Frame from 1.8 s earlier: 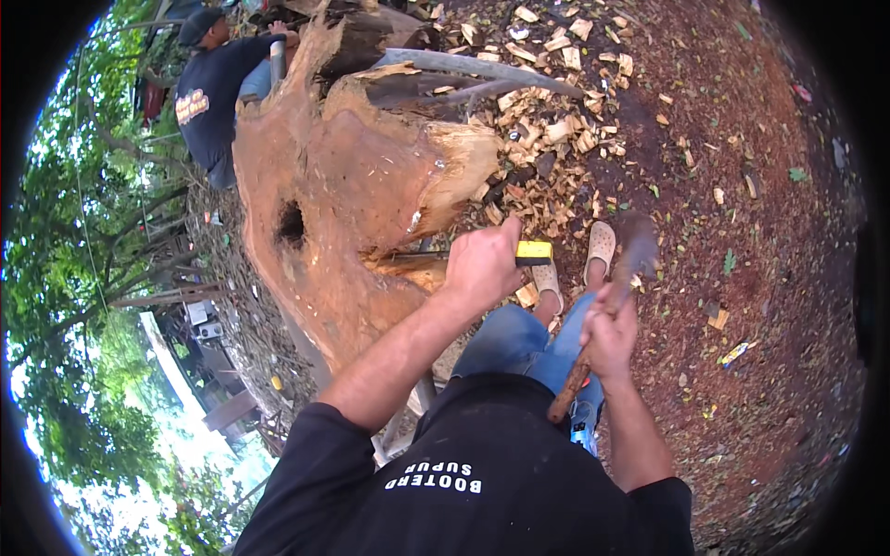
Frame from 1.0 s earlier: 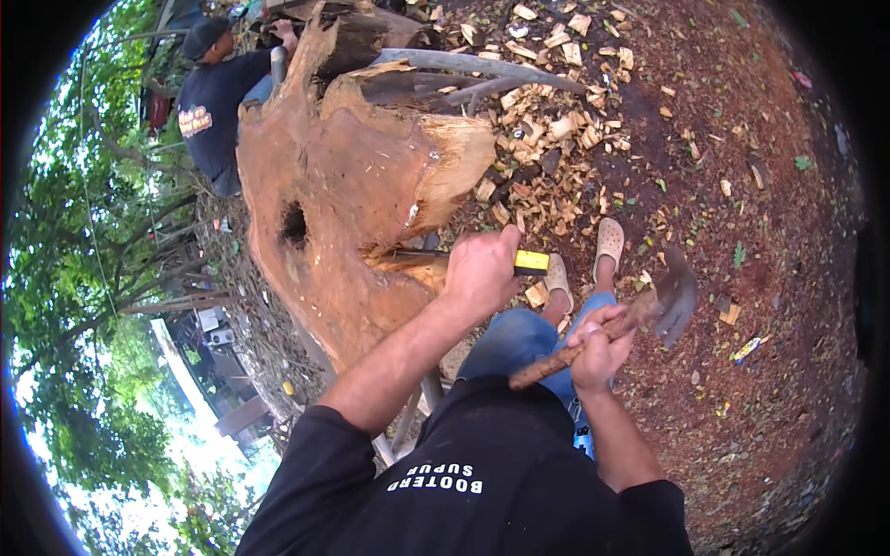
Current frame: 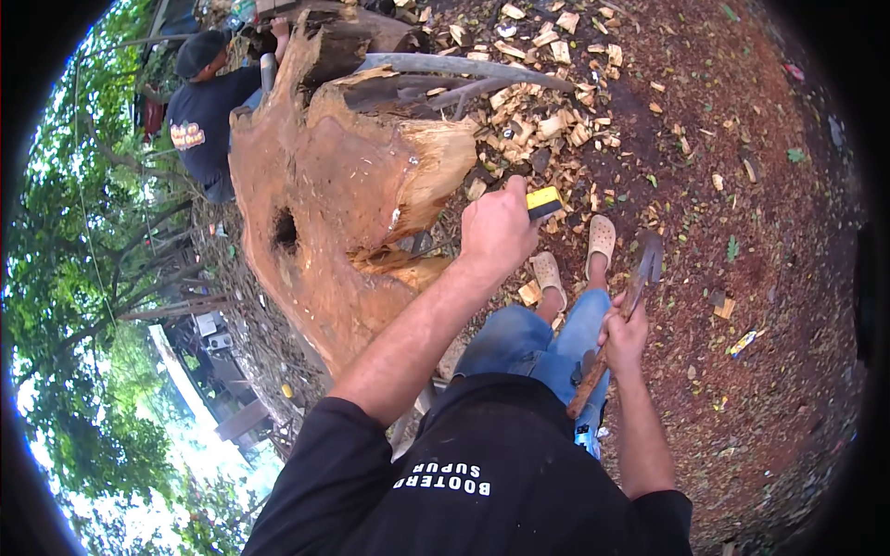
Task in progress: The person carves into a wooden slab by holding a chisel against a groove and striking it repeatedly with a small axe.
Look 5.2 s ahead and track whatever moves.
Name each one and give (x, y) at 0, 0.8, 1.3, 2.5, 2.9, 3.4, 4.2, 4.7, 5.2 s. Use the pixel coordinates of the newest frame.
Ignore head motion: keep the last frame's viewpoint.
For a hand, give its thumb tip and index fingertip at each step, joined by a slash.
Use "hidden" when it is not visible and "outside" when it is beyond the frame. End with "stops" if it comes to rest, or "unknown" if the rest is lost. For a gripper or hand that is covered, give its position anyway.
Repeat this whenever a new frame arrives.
chisel with yellow and black handle: (495, 220) (486, 212) (488, 225) (477, 244) (468, 253) (514, 226) (469, 226) (470, 249) (456, 258)
claw hammer with wooden handle: (622, 320) (652, 223) (649, 259) (556, 308) (555, 317) (605, 313) (573, 281) (604, 303) (553, 311)
left hand: (541, 212)/(516, 196) (524, 201)/(500, 187) (510, 221)/(505, 203) (505, 248)/(501, 228) (496, 258)/(494, 240) (553, 216)/(543, 194) (504, 219)/(489, 203) (506, 251)/(493, 227) (491, 264)/(485, 245)
right hand: (609, 310)/(615, 296) (627, 229)/(619, 208) (639, 244)/(638, 231) (562, 296)/(563, 282) (557, 306)/(555, 294) (594, 307)/(595, 284) (561, 287)/(560, 271) (585, 302)/(589, 286) (541, 307)/(546, 298)

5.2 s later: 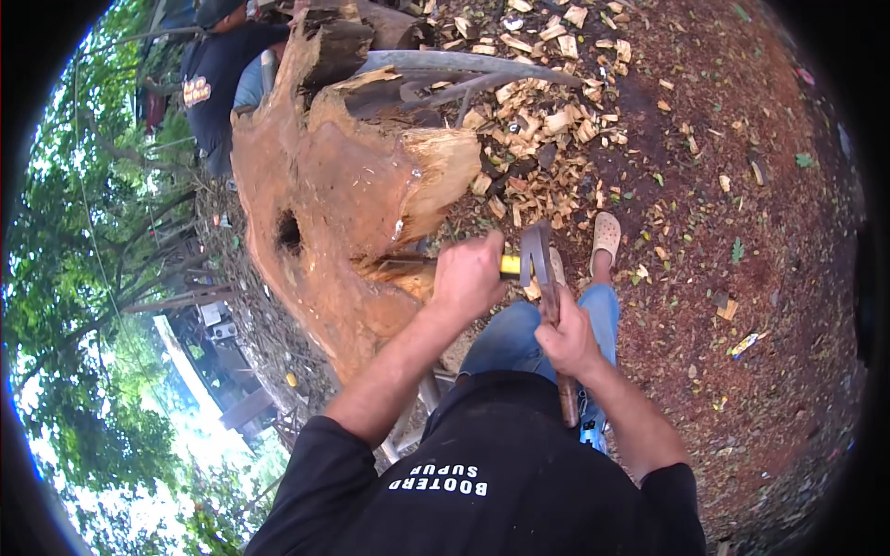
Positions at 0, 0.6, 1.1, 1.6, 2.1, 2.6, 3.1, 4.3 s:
chisel with yellow and black handle: (460, 261) (484, 246) (475, 247) (471, 252) (481, 237) (483, 224) (478, 229) (469, 265)
claw hammer with wooden handle: (555, 316) (611, 317) (578, 295) (596, 307) (626, 288) (630, 278) (606, 274) (564, 338)
left hand: (495, 268)/(489, 248) (522, 247)/(513, 226) (511, 245)/(501, 226) (500, 254)/(499, 238) (512, 230)/(505, 213) (518, 217)/(509, 193) (524, 218)/(500, 207) (501, 270)/(502, 253)
right hand: (543, 312)/(548, 303) (600, 317)/(601, 301) (567, 296)/(565, 276) (584, 305)/(585, 289) (611, 289)/(609, 260) (614, 275)/(614, 254) (593, 272)/(590, 259) (557, 328)/(559, 310)

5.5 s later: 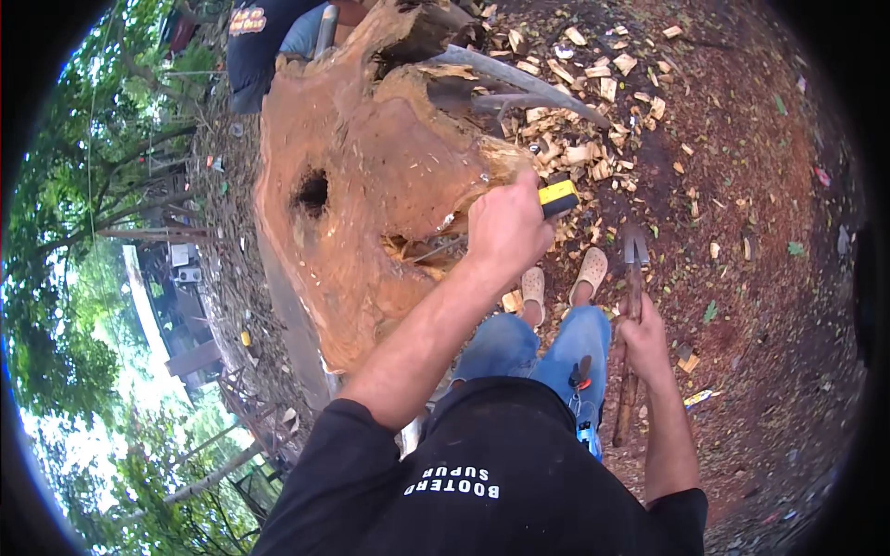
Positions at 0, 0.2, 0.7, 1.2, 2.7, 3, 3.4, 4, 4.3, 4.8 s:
chisel with yellow and black handle: (501, 222) (499, 223) (502, 228) (498, 241) (485, 247) (489, 250) (484, 254) (474, 258) (474, 266) (465, 265)
claw hammer with wooden handle: (633, 324) (652, 285) (619, 283) (609, 304) (569, 323) (595, 331) (579, 338) (573, 342) (546, 342) (563, 349)
left hand: (544, 209)/(526, 186) (533, 209)/(520, 186) (532, 221)/(523, 200) (527, 238)/(519, 217) (515, 251)/(513, 228) (518, 255)/(517, 233) (513, 261)/(512, 241) (507, 268)/(504, 247) (506, 276)/(506, 257) (497, 279)/(499, 262)
right hand: (621, 317)/(621, 304) (640, 286)/(639, 266) (605, 287)/(601, 265) (601, 306)/(595, 289) (571, 329)/(568, 312) (574, 325)/(579, 310) (562, 335)/(565, 323) (561, 340)/(567, 324) (535, 342)/(535, 329) (549, 345)/(552, 335)

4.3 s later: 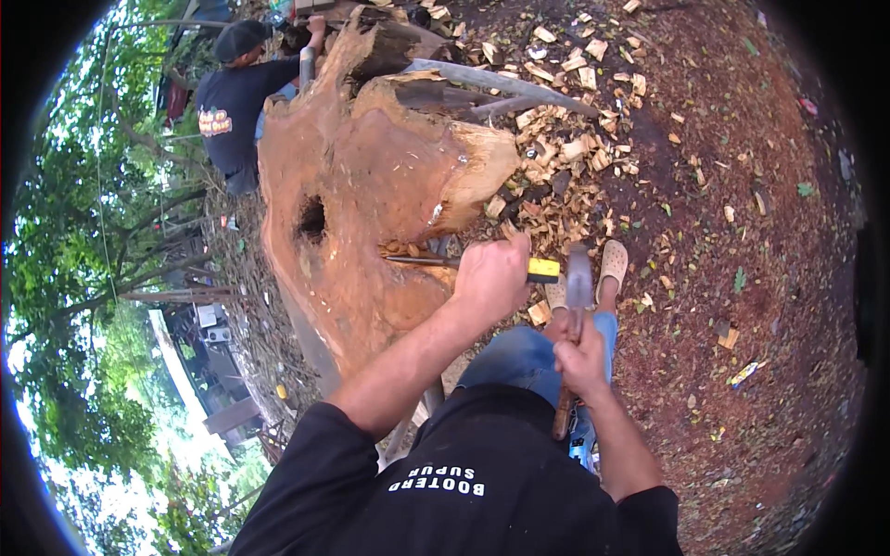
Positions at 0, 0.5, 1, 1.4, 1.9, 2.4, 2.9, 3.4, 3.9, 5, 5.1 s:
chisel with yellow and black handle: (481, 265) (472, 266) (474, 266) (489, 218) (506, 229) (498, 209) (496, 220) (493, 225) (493, 229) (490, 265) (488, 270)
claw hammer with wooden handle: (573, 335) (593, 338) (591, 352) (612, 334) (633, 341) (657, 304) (628, 236) (645, 244) (615, 265) (589, 320) (615, 325)
left hand: (517, 271)/(513, 249) (508, 275)/(506, 256) (508, 275)/(506, 258) (537, 207)/(514, 190) (551, 222)/(531, 204) (547, 189)/(519, 174) (537, 204)/(516, 184) (523, 216)/(516, 195) (522, 219)/(517, 200) (524, 269)/(525, 250) (522, 272)/(523, 254)
right hand: (562, 337)/(560, 323) (577, 338)/(578, 326) (587, 337)/(594, 329) (600, 327)/(606, 310) (622, 335)/(627, 318) (648, 300)/(649, 283) (619, 247)/(609, 230) (634, 253)/(626, 234) (604, 278)/(597, 258) (574, 324)/(574, 309) (600, 318)/(606, 303)

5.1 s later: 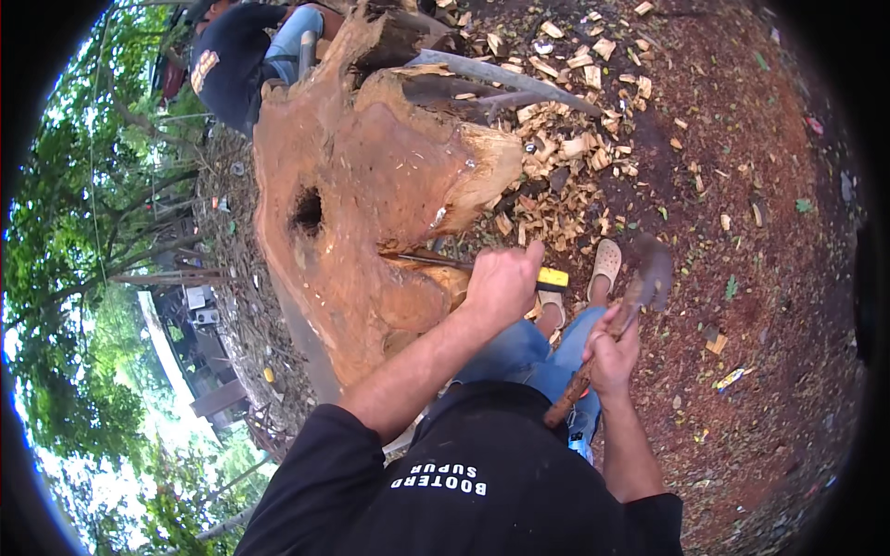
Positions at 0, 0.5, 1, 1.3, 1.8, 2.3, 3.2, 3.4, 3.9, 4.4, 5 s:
chisel with yellow and black handle: (491, 271) (492, 272) (377, 381) (308, 368) (370, 338) (384, 335) (352, 327) (285, 311) (310, 256) (319, 243) (320, 254)
claw hammer with wooden handle: (612, 334) (642, 341) (658, 298) (532, 207) (508, 248) (484, 245) (571, 251) (585, 230) (623, 215) (620, 208) (623, 208)
left hand: (523, 276)/(526, 258) (533, 274)/(534, 265) (432, 361)/(399, 369) (310, 334)/(311, 350) (396, 313)/(365, 298) (407, 307)/(367, 293) (352, 300)/(335, 301) (265, 291)/(268, 273) (302, 235)/(302, 223) (328, 219)/(295, 233) (319, 225)/(332, 234)
right hand: (598, 326)/(605, 312) (630, 334)/(635, 318) (643, 291)/(647, 270) (501, 204)/(498, 179) (489, 284)/(508, 259) (467, 280)/(493, 250) (572, 269)/(593, 254) (582, 257)/(597, 244) (620, 244)/(630, 242) (615, 238)/(621, 233) (620, 235)/(627, 231)

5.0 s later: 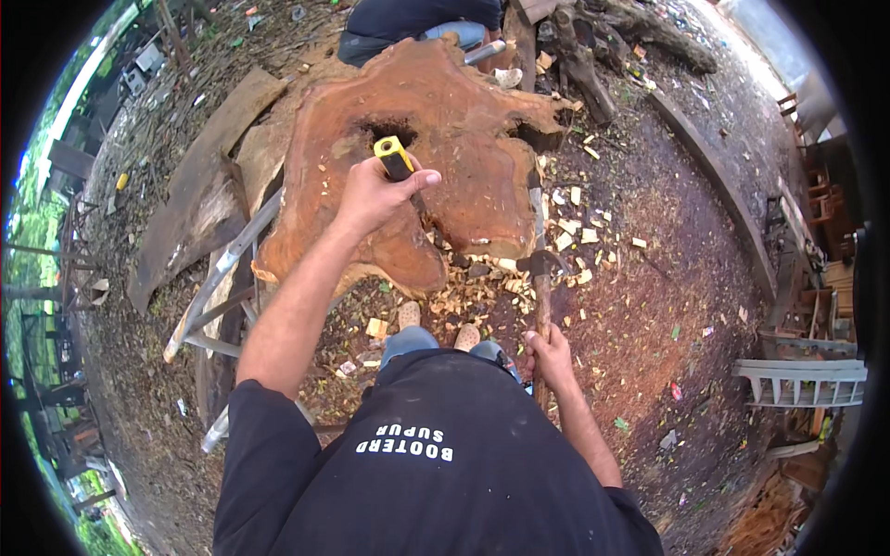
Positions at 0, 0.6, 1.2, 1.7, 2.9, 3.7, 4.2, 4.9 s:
chisel with yellow and black handle: (405, 178) (412, 185) (418, 195) (419, 194) (423, 197) (418, 199) (418, 193) (413, 193)
claw hammer with wooden handle: (542, 318) (543, 317) (545, 264) (555, 262) (479, 194) (463, 209) (460, 198) (491, 114)
left hand: (435, 170)/(421, 177) (439, 183)/(423, 183) (440, 197)/(427, 183) stops
right hand: (530, 329)/(532, 330) (530, 328)/(532, 329) (540, 296)/(533, 266) (545, 293)/(537, 263) (503, 249)/(522, 193) (485, 247)/(510, 231) (483, 237)/(509, 223) (482, 219)/(513, 193)

